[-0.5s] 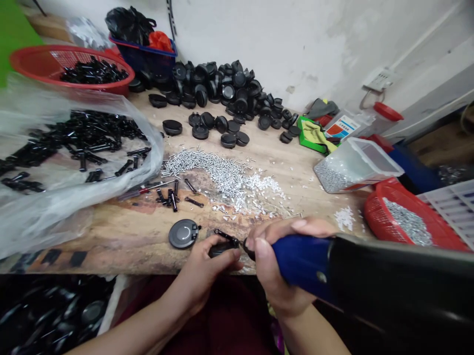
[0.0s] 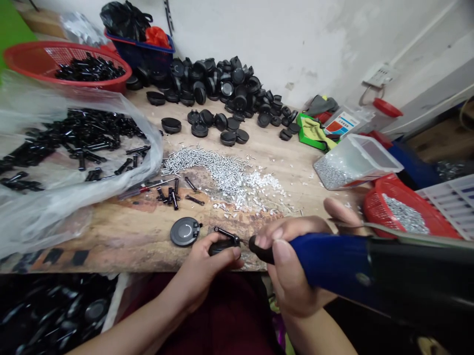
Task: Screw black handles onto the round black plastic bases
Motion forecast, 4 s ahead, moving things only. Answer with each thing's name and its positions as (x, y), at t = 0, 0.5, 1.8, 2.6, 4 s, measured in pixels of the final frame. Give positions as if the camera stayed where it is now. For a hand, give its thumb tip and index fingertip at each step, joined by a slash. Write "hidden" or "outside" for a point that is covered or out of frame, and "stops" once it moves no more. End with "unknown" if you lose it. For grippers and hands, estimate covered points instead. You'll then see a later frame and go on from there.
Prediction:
blue and black electric screwdriver: hidden (376, 298) (394, 235) (400, 172) (402, 181)
left hand: (241, 247)/(237, 243) (240, 244)/(236, 242) (241, 248)/(236, 239) (234, 255)/(237, 231) (240, 243)/(234, 234)

